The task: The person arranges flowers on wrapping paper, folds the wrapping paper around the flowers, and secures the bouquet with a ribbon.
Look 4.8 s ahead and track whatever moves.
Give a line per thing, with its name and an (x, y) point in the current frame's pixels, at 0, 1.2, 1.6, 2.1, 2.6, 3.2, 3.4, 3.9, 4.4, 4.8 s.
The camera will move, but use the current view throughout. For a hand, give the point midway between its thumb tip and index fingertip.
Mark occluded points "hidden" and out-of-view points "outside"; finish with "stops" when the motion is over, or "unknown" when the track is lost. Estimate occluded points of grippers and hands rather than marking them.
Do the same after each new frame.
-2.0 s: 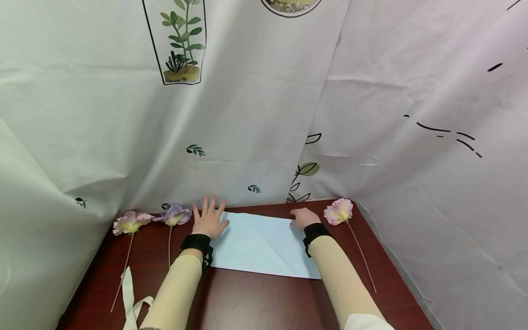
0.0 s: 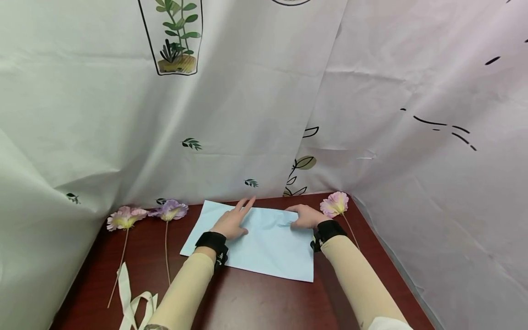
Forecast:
pink and blue wrapping paper: (253, 241) (253, 241) (252, 239) (252, 236) (257, 233) (266, 223) (262, 222) (261, 244) stops
left hand: (252, 216) (256, 205) (257, 203) (254, 202) (251, 209) (240, 224) (238, 232) (231, 247) (237, 242) (242, 248)
right hand: (289, 222) (287, 227) (294, 203) unknown

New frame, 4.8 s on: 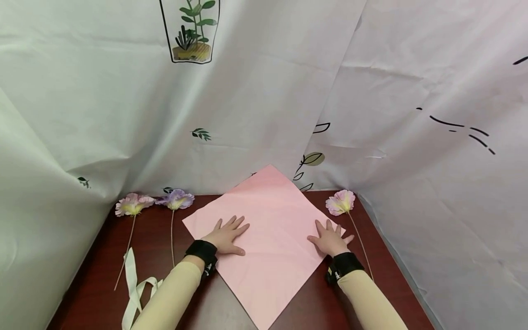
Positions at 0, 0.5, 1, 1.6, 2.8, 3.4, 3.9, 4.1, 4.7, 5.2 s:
left hand: (247, 241) (246, 241) (241, 242) (241, 240) (236, 240) unknown
right hand: (314, 231) (293, 238) unknown

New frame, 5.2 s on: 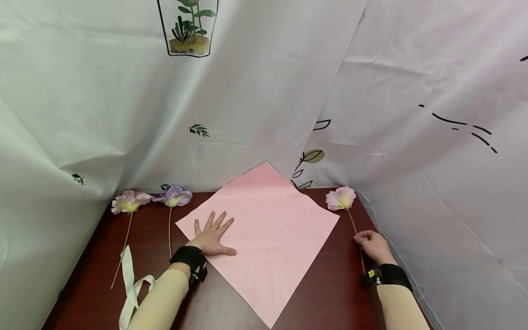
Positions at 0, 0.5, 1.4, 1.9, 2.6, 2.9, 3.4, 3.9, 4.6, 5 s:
pink artificial flower: (350, 214) (323, 193) (274, 195) (266, 196) (263, 205) (263, 205) stops
right hand: (361, 240) (324, 226) (278, 227) (270, 225) (268, 230) (267, 231) (267, 231) (267, 233) (266, 233) (275, 224)

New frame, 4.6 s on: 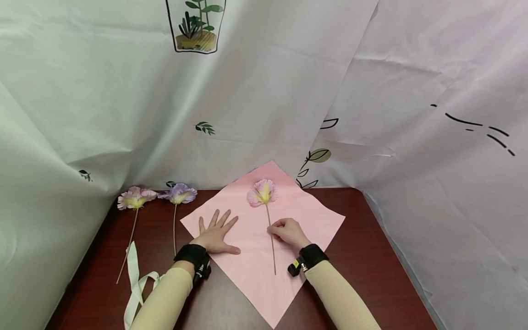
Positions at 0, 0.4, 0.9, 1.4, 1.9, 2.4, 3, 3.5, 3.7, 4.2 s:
left hand: (239, 235) (239, 236) (239, 236) (239, 236) (238, 236) (238, 236) (199, 211) (167, 222) (171, 227) (172, 233)
right hand: (271, 232) (280, 223) (303, 224) (304, 231) stops

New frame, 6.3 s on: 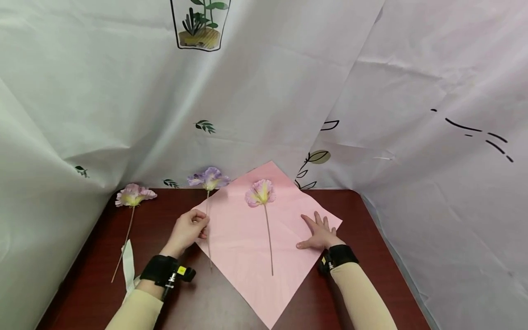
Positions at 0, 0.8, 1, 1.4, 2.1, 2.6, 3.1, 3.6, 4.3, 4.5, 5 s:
purple artificial flower: (208, 194) (251, 205) stops
left hand: (207, 221) (254, 230) (256, 229) (260, 227) (261, 227) (259, 221) (259, 220) stops

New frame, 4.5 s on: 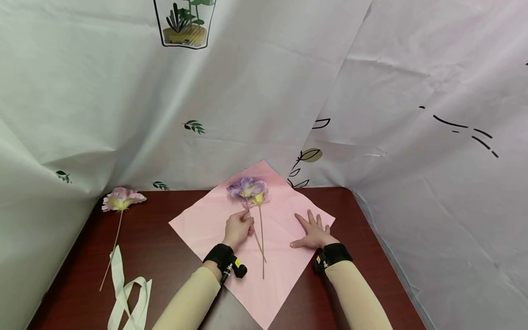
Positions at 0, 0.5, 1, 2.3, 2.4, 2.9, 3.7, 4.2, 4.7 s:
left hand: (251, 215) (250, 217) (241, 216) (103, 223) (100, 226) (106, 229) (115, 233) (114, 232) (112, 223)

